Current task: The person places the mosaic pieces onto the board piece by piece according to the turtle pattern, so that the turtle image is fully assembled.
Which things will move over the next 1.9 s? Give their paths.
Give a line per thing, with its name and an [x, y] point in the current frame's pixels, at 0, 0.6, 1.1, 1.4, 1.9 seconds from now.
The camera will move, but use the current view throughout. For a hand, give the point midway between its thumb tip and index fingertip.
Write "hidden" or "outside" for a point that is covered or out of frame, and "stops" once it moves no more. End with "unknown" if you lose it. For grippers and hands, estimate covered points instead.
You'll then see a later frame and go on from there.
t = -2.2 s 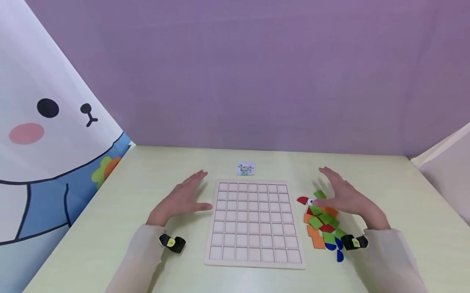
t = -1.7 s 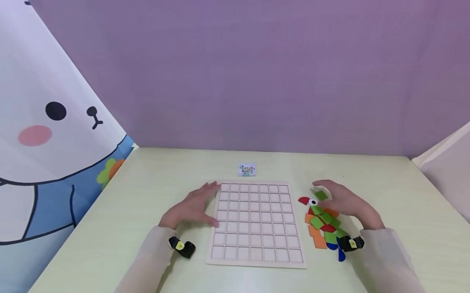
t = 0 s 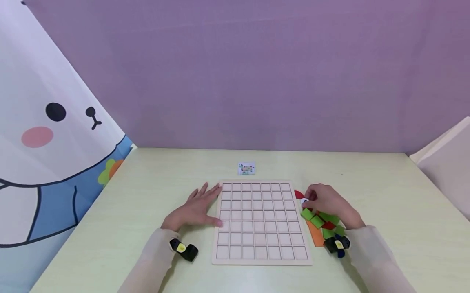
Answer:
white round eye piece: [305, 201] [306, 200] [296, 202] [290, 200] [270, 198]
right hand: [303, 205] [300, 201] [292, 200] [284, 199] [266, 195]

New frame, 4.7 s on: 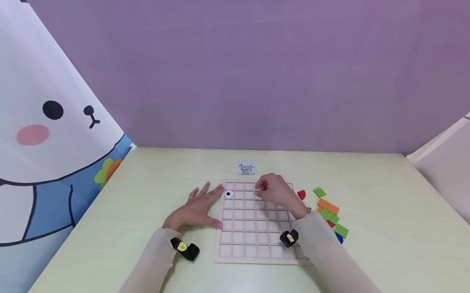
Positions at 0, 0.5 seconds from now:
right hand: [255, 193] [282, 189]

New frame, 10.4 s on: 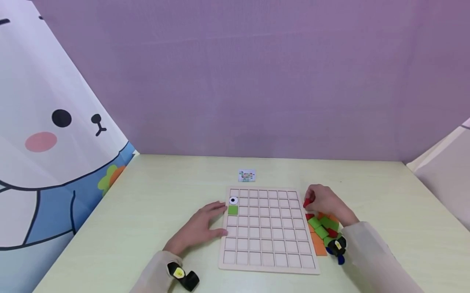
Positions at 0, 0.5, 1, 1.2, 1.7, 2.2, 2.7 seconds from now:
red quarter-circle tile: [308, 202] [307, 200] [299, 195] [293, 195] [280, 195] [267, 198] [255, 202]
right hand: [305, 206] [304, 203] [294, 199] [288, 199] [275, 197] [261, 199] [252, 199]

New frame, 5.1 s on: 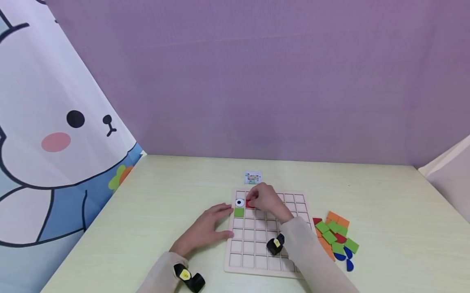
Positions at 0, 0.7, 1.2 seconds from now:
right hand: [245, 203] [248, 205] [265, 200]

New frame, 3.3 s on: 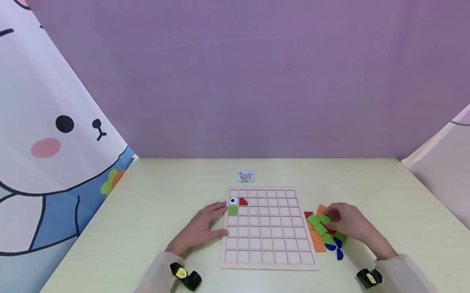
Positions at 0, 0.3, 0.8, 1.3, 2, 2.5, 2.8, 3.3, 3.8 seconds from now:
green square tile: [324, 219] [322, 219] [321, 218] [320, 214] [306, 207] [295, 205] [287, 204] [276, 204] [264, 206]
right hand: [324, 221] [322, 221] [320, 221] [317, 217] [303, 208] [292, 206] [285, 206] [275, 205] [263, 204]

